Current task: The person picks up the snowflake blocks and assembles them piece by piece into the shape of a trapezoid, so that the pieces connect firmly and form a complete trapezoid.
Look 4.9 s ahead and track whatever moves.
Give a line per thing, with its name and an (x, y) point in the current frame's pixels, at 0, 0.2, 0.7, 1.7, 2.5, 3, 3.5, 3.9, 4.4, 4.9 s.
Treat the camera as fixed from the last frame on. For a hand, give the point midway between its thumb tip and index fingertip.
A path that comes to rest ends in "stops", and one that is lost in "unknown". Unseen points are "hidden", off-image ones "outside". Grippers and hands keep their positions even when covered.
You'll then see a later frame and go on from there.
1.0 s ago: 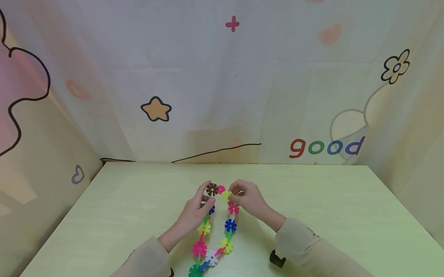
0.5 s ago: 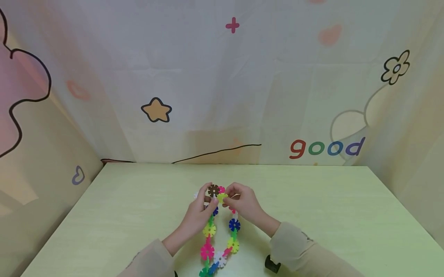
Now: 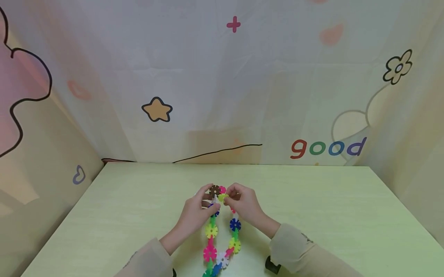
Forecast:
multicolored snowflake block chain: (221, 232) (224, 233) (230, 233) (231, 235) (226, 235) (222, 234) (222, 234) (223, 234) (225, 232) (230, 232)
yellow snowflake block: (223, 198) (222, 198) (221, 199) (220, 200) (206, 204) (202, 204) (202, 204) (202, 203) (204, 201) (210, 202)
pink snowflake block: (222, 190) (222, 190) (222, 190) (222, 190) (222, 190) (220, 189) (222, 190) (232, 193) (229, 194) (224, 200)
left hand: (220, 190) (219, 191) (218, 193) (220, 195) (209, 200) (205, 199) (205, 199) (205, 199) (207, 197) (213, 197)
right hand: (227, 193) (226, 193) (224, 195) (223, 197) (223, 190) (222, 185) (223, 188) (234, 189) (230, 189) (225, 193)

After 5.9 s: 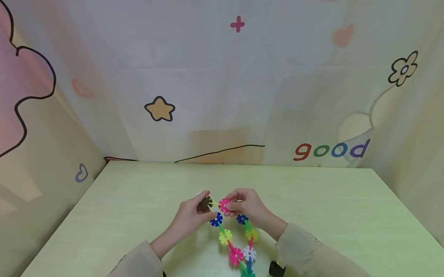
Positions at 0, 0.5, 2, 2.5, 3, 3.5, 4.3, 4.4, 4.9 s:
multicolored snowflake block chain: (235, 235) (236, 237) (192, 227) (195, 227) (196, 227) (197, 227) (211, 225) (214, 224) (229, 226)
yellow snowflake block: (215, 204) (215, 207) (166, 203) (169, 204) (171, 202) (171, 202) (187, 198) (192, 197) (207, 198)
pink snowflake block: (225, 205) (224, 206) (175, 202) (178, 202) (180, 201) (180, 201) (196, 198) (200, 197) (215, 198)
white snowflake block: hidden hidden (200, 196) (219, 199) (234, 207) (233, 207) (241, 200) (241, 197) (235, 196)
left hand: (217, 198) (220, 204) (178, 200) (181, 200) (184, 199) (184, 199) (198, 196) (202, 196) (216, 195)
right hand: (227, 198) (226, 198) (202, 196) (221, 199) (236, 200) (233, 202) (241, 194) (241, 192) (237, 190)

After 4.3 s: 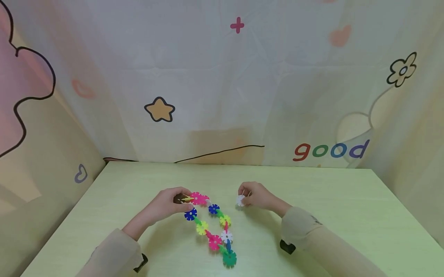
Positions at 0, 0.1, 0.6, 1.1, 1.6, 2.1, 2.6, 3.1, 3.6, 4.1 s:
multicolored snowflake block chain: (211, 225) (214, 225) (229, 226) (234, 229) (235, 231) (239, 234) (240, 234) (242, 238) stops
yellow snowflake block: (187, 199) (191, 198) (207, 199) (212, 201) (212, 203) (215, 206) (215, 208) hidden hidden hidden
pink snowflake block: (196, 199) (200, 198) (215, 199) (221, 201) (221, 203) (224, 207) (224, 208) (222, 214) stops
white snowflake block: (241, 200) (241, 197) (235, 196) (233, 200) (231, 204) (232, 207) (232, 207) (229, 213) stops
left hand: (198, 197) (202, 197) (216, 196) (221, 198) (222, 201) (224, 203) (225, 205) (232, 210) stops
right hand: (241, 195) (241, 192) (237, 191) (236, 195) (234, 199) (235, 203) (234, 205) stops

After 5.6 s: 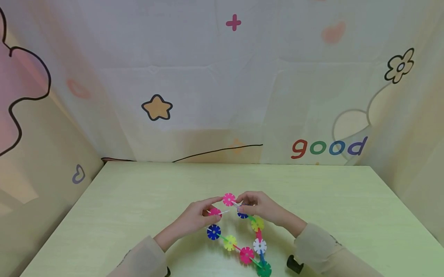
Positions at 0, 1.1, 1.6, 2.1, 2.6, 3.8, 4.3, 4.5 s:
multicolored snowflake block chain: (238, 232) (239, 232) (237, 234) (235, 235) (235, 238) (227, 216) (231, 218) (238, 213)
pink snowflake block: (214, 213) (215, 212) (214, 211) (211, 211) (212, 213) (200, 206) (204, 208) (211, 205)
white snowflake block: (225, 212) (226, 211) (223, 210) (221, 208) (221, 211) (206, 199) (209, 202) (216, 199)
left hand: (226, 202) (226, 204) (224, 206) (221, 206) (224, 206) (209, 194) (214, 199) (221, 197)
right hand: (237, 201) (232, 192) (232, 194) (231, 198) (231, 201) (248, 206) (249, 207) (255, 203)

